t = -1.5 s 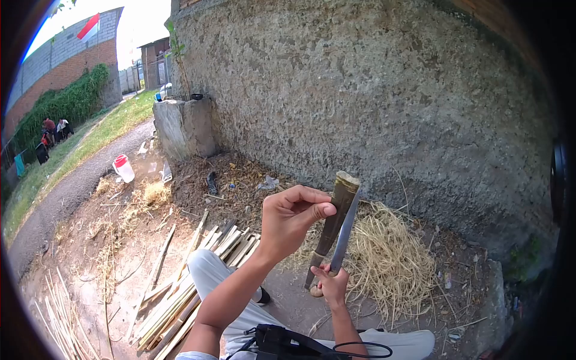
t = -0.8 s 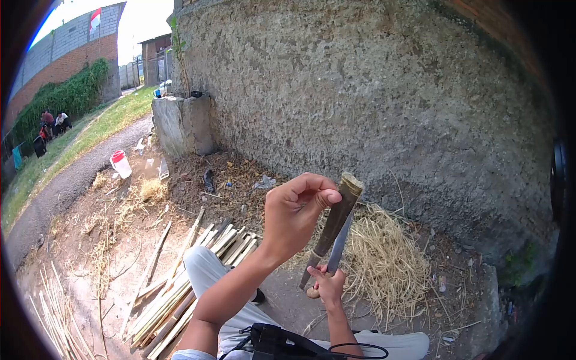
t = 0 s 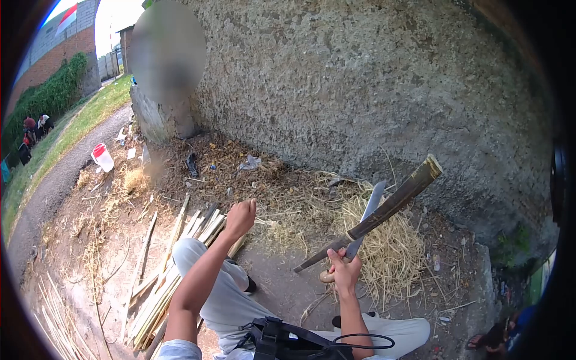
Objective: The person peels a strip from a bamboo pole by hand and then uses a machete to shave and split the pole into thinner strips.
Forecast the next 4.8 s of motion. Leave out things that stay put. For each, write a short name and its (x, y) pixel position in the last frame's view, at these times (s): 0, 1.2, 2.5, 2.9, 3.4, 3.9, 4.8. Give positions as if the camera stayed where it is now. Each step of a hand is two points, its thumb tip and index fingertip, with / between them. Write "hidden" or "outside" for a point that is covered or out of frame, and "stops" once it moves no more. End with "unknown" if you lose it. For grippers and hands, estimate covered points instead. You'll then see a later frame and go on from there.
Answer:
long split bamboo slat: (371, 222) (344, 188) (368, 211) (383, 219) (338, 227) (373, 221) (280, 184)
machete with wooden handle: (362, 232) (349, 201) (392, 207) (423, 222) (416, 225) (410, 227) (377, 235)
left hand: (256, 200)/(251, 209) (312, 242)/(312, 237) (280, 208)/(278, 220) (295, 212)/(289, 203) (376, 274)/(363, 194) (341, 259)/(336, 257) (225, 128)/(229, 157)
right hand: (330, 249)/(339, 255) (323, 211)/(335, 214) (373, 203)/(376, 212) (420, 211)/(417, 216) (422, 212)/(418, 223) (425, 214)/(420, 224) (373, 224)/(371, 228)

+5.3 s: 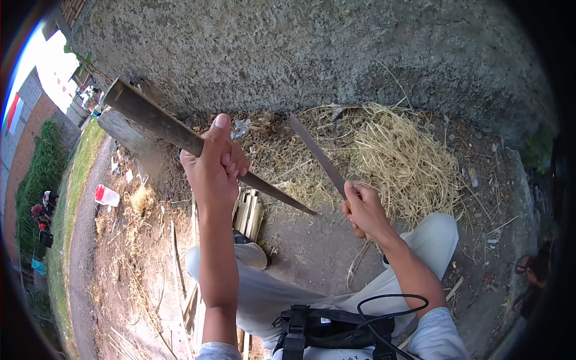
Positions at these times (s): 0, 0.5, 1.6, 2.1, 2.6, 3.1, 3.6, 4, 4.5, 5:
long split bamboo slat: (250, 179) (218, 108) (236, 157) (221, 155) (203, 130) (181, 133) (181, 135) (181, 132) (198, 135) (208, 187)
machete with wooden handle: (328, 167) (284, 165) (288, 167) (261, 161) (282, 180) (264, 181) (264, 182) (268, 179) (279, 174) (289, 189)
left hand: (218, 118)/(221, 158) (206, 118)/(246, 133) (198, 151)/(248, 153) (198, 165)/(245, 164) (198, 143)/(239, 146) (174, 136)/(210, 146) (174, 136)/(210, 152) (180, 141)/(216, 153) (188, 146)/(230, 149) (154, 180)/(215, 180)
right hand: (348, 186)/(340, 200) (305, 206)/(298, 216) (302, 202)/(299, 214) (284, 197)/(284, 211) (298, 207)/(299, 224) (280, 205)/(286, 220) (276, 205)/(282, 220) (283, 206)/(288, 221) (292, 213)/(293, 223) (302, 231)/(302, 237)

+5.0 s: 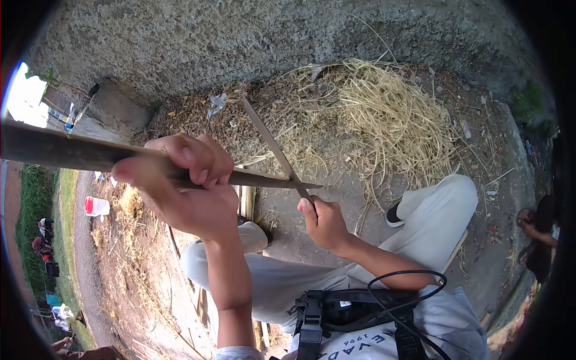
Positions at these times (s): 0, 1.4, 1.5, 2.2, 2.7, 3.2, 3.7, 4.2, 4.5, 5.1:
long split bamboo slat: (180, 175) (230, 192) (227, 196) (225, 193) (191, 187) (174, 213) (312, 153) (404, 89) (259, 136) (227, 158)
machete with wooden handle: (281, 157) (317, 188) (305, 181) (334, 208) (333, 191) (340, 176) (444, 134) (427, 89) (280, 131) (327, 191)
left hand: (109, 183)/(187, 163) (119, 207)/(172, 197) (117, 206)/(170, 199) (114, 202)/(171, 195) (110, 186)/(151, 178) (99, 237)/(134, 238) (223, 183)/(239, 175) (272, 161)/(275, 163) (305, 177)/(301, 154) (252, 158)/(267, 159)
right hand: (303, 203)/(304, 209) (326, 211)/(329, 220) (318, 212)/(320, 220) (337, 221)/(340, 229) (336, 210)/(337, 220) (332, 189)/(328, 199) (409, 127)/(419, 134) (380, 135)/(397, 148) (299, 192)/(315, 198) (332, 214)/(336, 224)

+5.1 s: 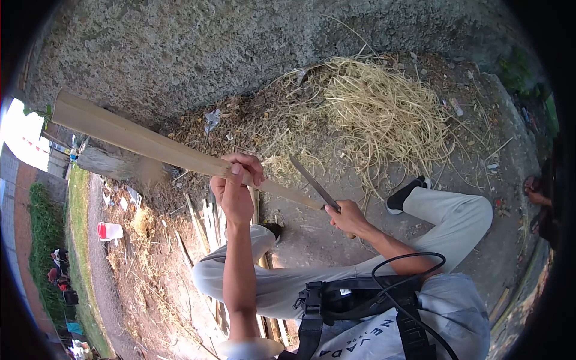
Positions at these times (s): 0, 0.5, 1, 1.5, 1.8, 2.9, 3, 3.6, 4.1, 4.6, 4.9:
long split bamboo slat: (214, 166) (219, 199) (218, 207) (208, 213) (204, 209) (205, 202) (206, 206) (193, 205) (199, 206) (190, 208) (196, 204)
machete with wooden handle: (319, 187) (305, 195) (297, 195) (326, 211) (298, 198) (307, 200) (304, 200) (302, 202) (300, 201) (281, 203) (299, 200)
left hand: (234, 164)/(248, 163) (229, 192)/(255, 200) (223, 198)/(251, 205) (212, 204)/(243, 209) (205, 203)/(236, 211) (218, 186)/(232, 207) (215, 189)/(232, 210) (203, 185)/(218, 209) (205, 186)/(220, 211) (198, 190)/(211, 213) (207, 185)/(219, 207)
right hand: (326, 208)/(332, 217) (319, 212)/(322, 222) (314, 219)/(319, 226) (335, 221)/(341, 228) (314, 219)/(319, 226) (323, 220)/(329, 227) (317, 225)/(323, 229) (317, 221)/(324, 226) (315, 220)/(323, 227) (301, 224)/(310, 231) (315, 218)/(323, 227)

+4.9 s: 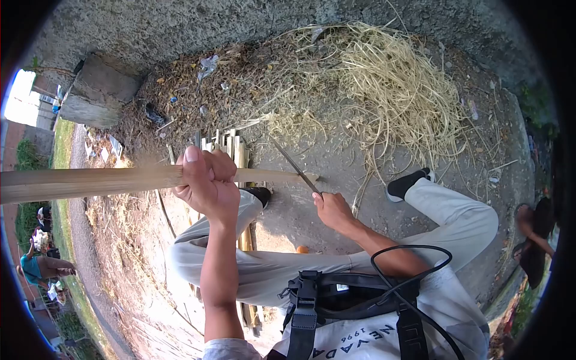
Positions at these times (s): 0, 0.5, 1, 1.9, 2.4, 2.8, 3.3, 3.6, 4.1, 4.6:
long split bamboo slat: (169, 176) (179, 170) (188, 187) (194, 211) (180, 195) (177, 189) (163, 186) (171, 182) (178, 182) (181, 184)
machete with wooden handle: (299, 171) (291, 168) (292, 165) (311, 176) (322, 186) (323, 185) (306, 163) (301, 170) stops
left hand: (187, 148)/(203, 181) (199, 144)/(211, 178) (210, 158)/(220, 191) (227, 193)/(228, 212) (203, 167)/(211, 198) (200, 160)/(210, 193) (182, 159)/(193, 188) (191, 153)/(202, 185) (203, 153)/(212, 184) (206, 152)/(213, 186)
right hand: (315, 195)/(321, 206) (310, 197)/(316, 205) (304, 199)/(308, 204) (318, 201)/(322, 210) (329, 203)/(333, 212) (330, 201)/(336, 210) (317, 189)/(323, 198) stops

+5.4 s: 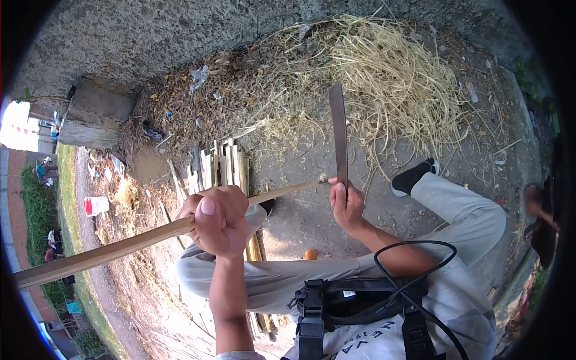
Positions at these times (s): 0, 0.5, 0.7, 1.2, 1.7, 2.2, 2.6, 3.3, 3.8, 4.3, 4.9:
long split bamboo slat: (182, 226) (185, 235) (187, 241) (165, 212) (165, 221) (158, 209) (154, 212) (155, 211) (147, 211) (138, 201) (146, 210)
machete with wooden handle: (340, 144) (319, 185) (280, 173) (305, 179) (326, 193) (333, 196) (330, 195) (327, 195) (336, 196) (297, 172) (290, 189)
left hand: (207, 199)/(213, 222) (216, 206)/(219, 231) (210, 212)/(218, 236) (192, 181)/(201, 211) (188, 191)/(199, 220) (179, 180)/(193, 209) (169, 185)/(187, 211) (169, 184)/(186, 209) (158, 186)/(175, 210) (143, 178)/(164, 198) (145, 185)/(173, 207)
right hand: (332, 186)/(329, 188) (326, 201)/(333, 208) (311, 200)/(313, 207) (315, 207)/(324, 213) (332, 216)/(339, 221) (338, 213)/(347, 217) (336, 215)/(344, 219) (337, 215)/(345, 218) (346, 217)/(353, 217) (315, 202)/(323, 212) (308, 211)/(316, 218)

